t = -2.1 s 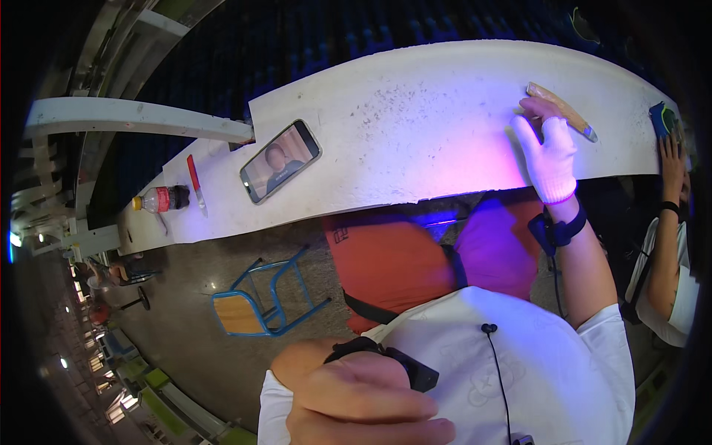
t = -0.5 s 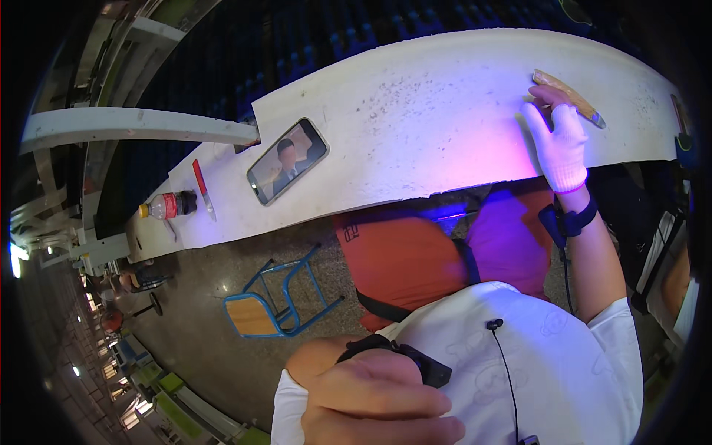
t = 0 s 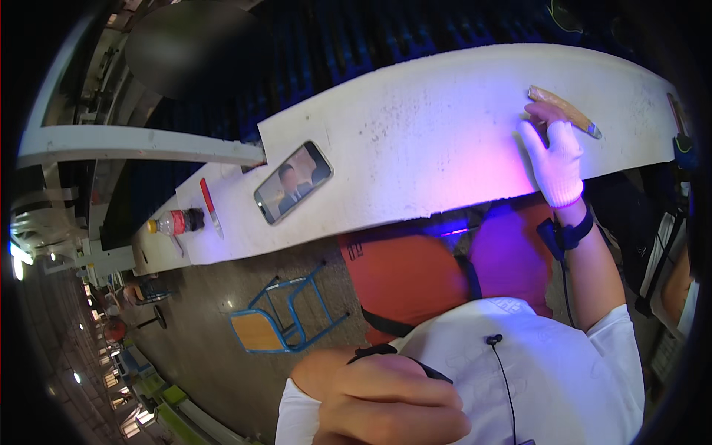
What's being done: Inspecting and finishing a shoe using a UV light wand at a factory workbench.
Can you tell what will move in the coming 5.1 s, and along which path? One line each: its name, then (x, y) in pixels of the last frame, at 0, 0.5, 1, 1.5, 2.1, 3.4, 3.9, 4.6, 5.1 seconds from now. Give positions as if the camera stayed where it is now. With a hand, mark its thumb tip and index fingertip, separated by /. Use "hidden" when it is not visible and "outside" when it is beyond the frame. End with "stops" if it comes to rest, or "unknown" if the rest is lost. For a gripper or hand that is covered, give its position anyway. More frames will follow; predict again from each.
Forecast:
left hand: outside (507, 403)/(499, 379) (586, 190)/(582, 156) (589, 245)/(583, 204) (607, 247)/(594, 203) (389, 190)/(376, 178) (392, 191)/(381, 181) (411, 170)/(403, 161) (421, 170)/(412, 163)
right hand: (526, 127)/(532, 110) (524, 141)/(533, 121) (517, 156)/(529, 126) (519, 156)/(531, 127) (525, 154)/(534, 126) (517, 158)/(529, 128) (519, 157)/(531, 127) (522, 136)/(529, 115) (520, 135)/(527, 114)

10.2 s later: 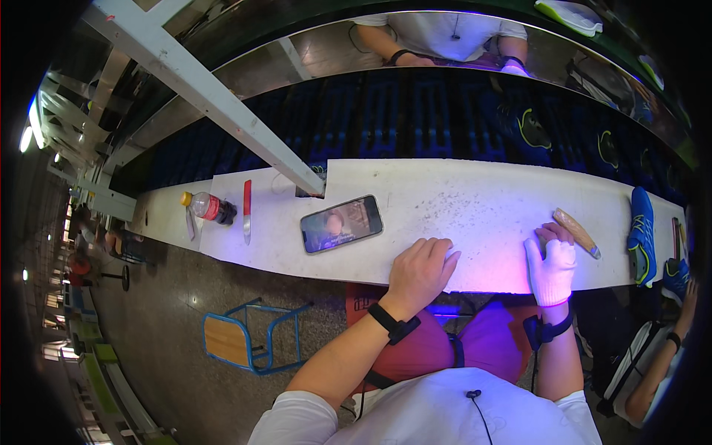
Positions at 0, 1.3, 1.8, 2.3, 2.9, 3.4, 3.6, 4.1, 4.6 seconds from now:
right hand: (534, 244)/(543, 234) (534, 244)/(543, 234) (534, 244)/(543, 234) (534, 244)/(543, 234) (537, 240)/(543, 234) (540, 240)/(545, 234) (539, 240)/(544, 234) (527, 253)/(534, 240) (524, 250)/(530, 244)

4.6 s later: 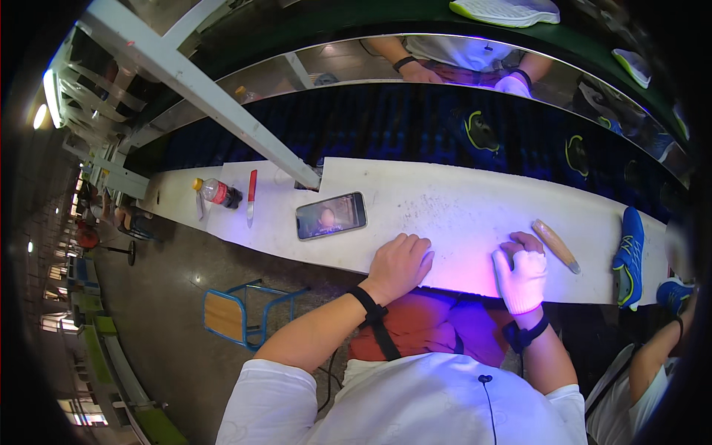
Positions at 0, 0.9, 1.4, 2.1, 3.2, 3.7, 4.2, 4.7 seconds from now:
blue shoe upper with lime trim: (478, 131) (478, 131) (478, 131) (458, 155) (451, 220) (460, 285) (476, 305) (468, 309)
white and lime shoe sole: (506, 11) (470, 3) (525, 11) (526, 8) (542, 306) (509, 333) (460, 330) (451, 349)
left hand: (430, 255)/(426, 249) (436, 253)/(431, 246) (453, 205)/(449, 189) (466, 150)/(469, 148) (492, 221)/(475, 202) (469, 299)/(468, 272) (436, 349)/(426, 318) (438, 363)/(415, 340)
right hand: (502, 256)/(509, 250) (478, 5)/outside (512, 18)/(538, 23) (527, 14)/(536, 15) (588, 334)/(584, 307) (526, 355)/(544, 325) (458, 343)/(482, 322) (442, 358)/(479, 343)

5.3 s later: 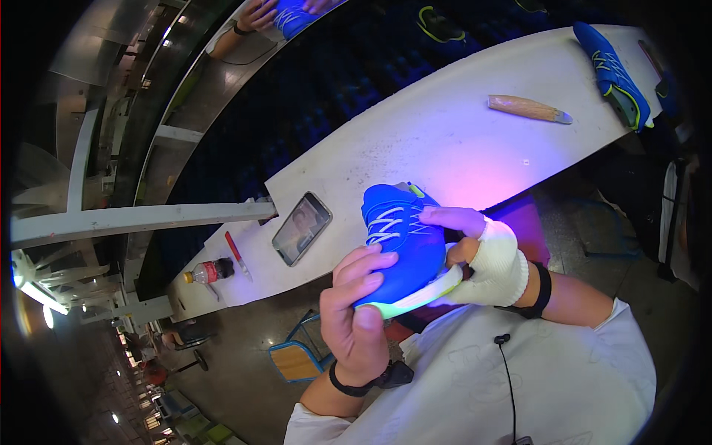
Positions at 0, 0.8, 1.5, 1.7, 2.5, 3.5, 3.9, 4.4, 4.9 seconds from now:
blue shoe upper with lime trim: (400, 245) (370, 260) (398, 253) (454, 222) (495, 182) (393, 188) (400, 162) (521, 202) (418, 216)
white and lime shoe sole: (414, 298) (382, 304) (418, 304) (498, 264) (521, 211) (448, 146) (415, 136) (531, 176) (446, 243)
left hand: (379, 314)/(378, 281) (375, 325)/(347, 296) (396, 322)/(374, 260) (456, 278)/(448, 242) (486, 224)/(474, 205) (417, 224)/(381, 167) (438, 180)/(386, 149) (518, 247)/(495, 176) (421, 271)/(381, 214)
right hand: (433, 296)/(451, 268) (417, 249)/(405, 230) (432, 261)/(448, 237) (478, 315)/(482, 230) (537, 221)/(534, 173) (443, 87)/(416, 100) (382, 112)/(370, 114) (551, 175)/(477, 128) (475, 228)/(452, 178)

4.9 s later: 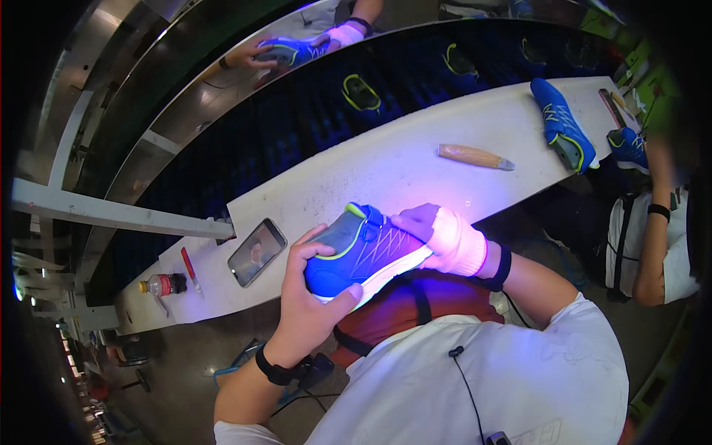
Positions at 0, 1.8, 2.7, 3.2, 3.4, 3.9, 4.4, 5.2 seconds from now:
blue shoe upper with lime trim: (359, 92) (352, 213) (351, 244) (356, 271) (361, 270) (348, 249) (326, 265) (320, 284)
white and lime shoe sole: hidden (341, 39) (424, 275) (400, 311) (404, 320) (361, 322) (340, 340) (353, 339)
left hand: (364, 297)/(330, 247) (340, 217)/(334, 200) (384, 273)/(364, 273) (387, 335)/(363, 318) (395, 337)/(363, 325) (341, 329)/(330, 303) (351, 343)/(323, 313) (333, 347)/(307, 282)
right hand: (413, 263)/(393, 219) (372, 97)/(353, 71) (430, 295)/(444, 257) (395, 321)/(417, 290) (397, 328)/(420, 297) (382, 314)/(390, 291) (373, 297)/(369, 286) (370, 296)/(379, 273)

